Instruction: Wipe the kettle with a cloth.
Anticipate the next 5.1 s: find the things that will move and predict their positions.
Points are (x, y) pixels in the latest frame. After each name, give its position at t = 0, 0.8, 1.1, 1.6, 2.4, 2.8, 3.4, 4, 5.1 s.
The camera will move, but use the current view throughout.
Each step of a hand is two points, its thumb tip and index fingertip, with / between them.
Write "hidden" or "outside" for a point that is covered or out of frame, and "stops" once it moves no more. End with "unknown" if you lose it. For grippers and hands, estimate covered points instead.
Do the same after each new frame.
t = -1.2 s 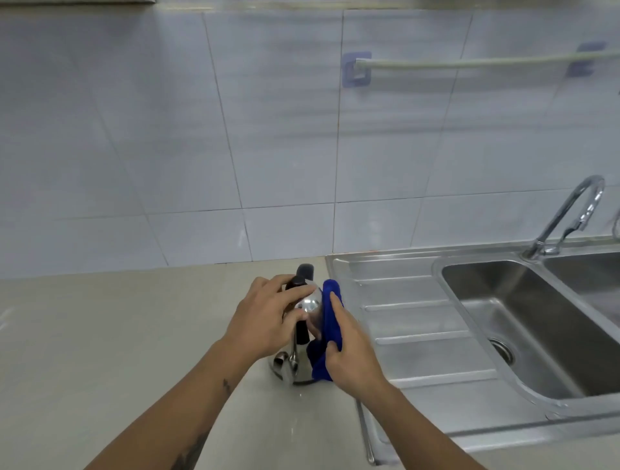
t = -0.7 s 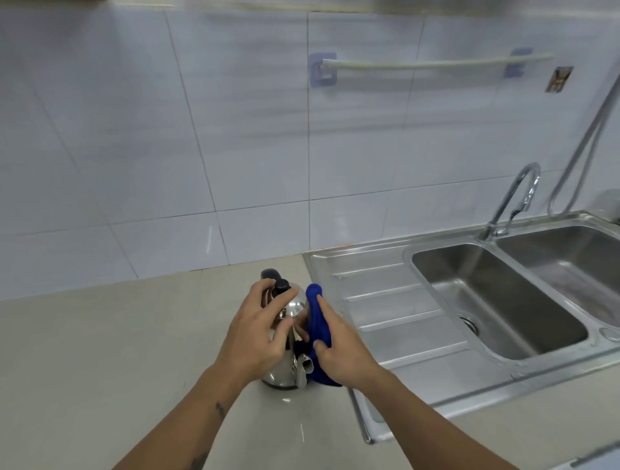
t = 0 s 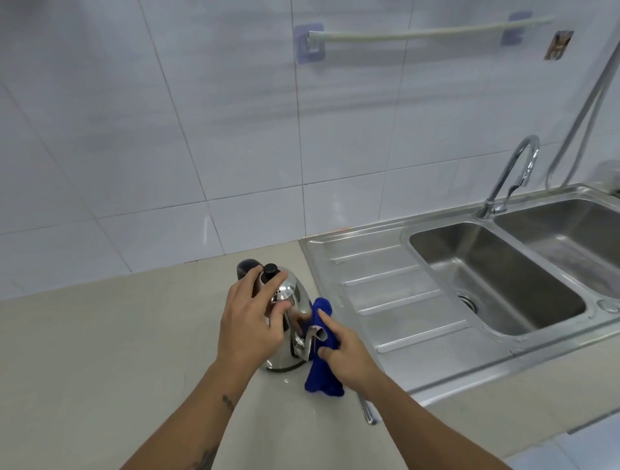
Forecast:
stainless steel gooseneck kettle: (281, 325) (279, 327) (275, 331) (273, 338) (276, 329) (274, 314) (281, 318) (281, 318) (276, 308)
blue cloth: (323, 351) (329, 326) (320, 346) (307, 324) (303, 320) (300, 319) (366, 320) (369, 342) (379, 359)
left hand: (284, 303)/(283, 275) (286, 309)/(286, 267) (297, 303)/(281, 272) (269, 314)/(280, 280) (281, 298)/(284, 273) (266, 302)/(283, 268) (270, 303)/(282, 270) (271, 302)/(282, 268) (222, 302)/(241, 279)
right hand: (322, 351)/(316, 308) (335, 330)/(333, 292) (328, 338)/(333, 310) (309, 347)/(309, 297) (301, 341)/(308, 294) (299, 345)/(300, 295) (368, 357)/(360, 324) (363, 379)/(359, 358) (326, 275)/(319, 271)

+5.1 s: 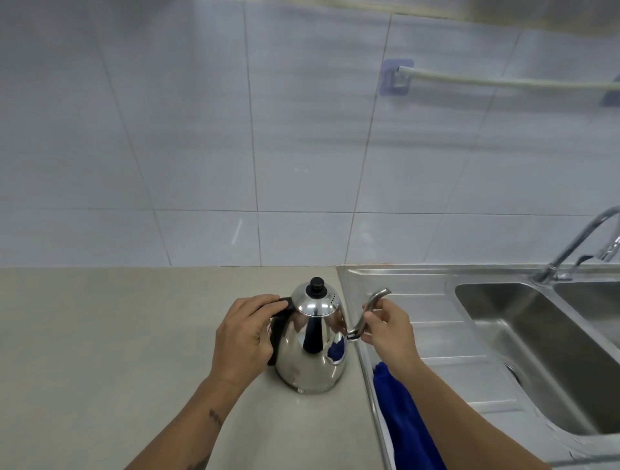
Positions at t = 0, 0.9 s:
stainless steel gooseneck kettle: (312, 341) (307, 265)
left hand: (260, 323)/(283, 303) (270, 250)/(286, 238)
right hand: (369, 315)/(362, 310) (350, 254)/(345, 251)

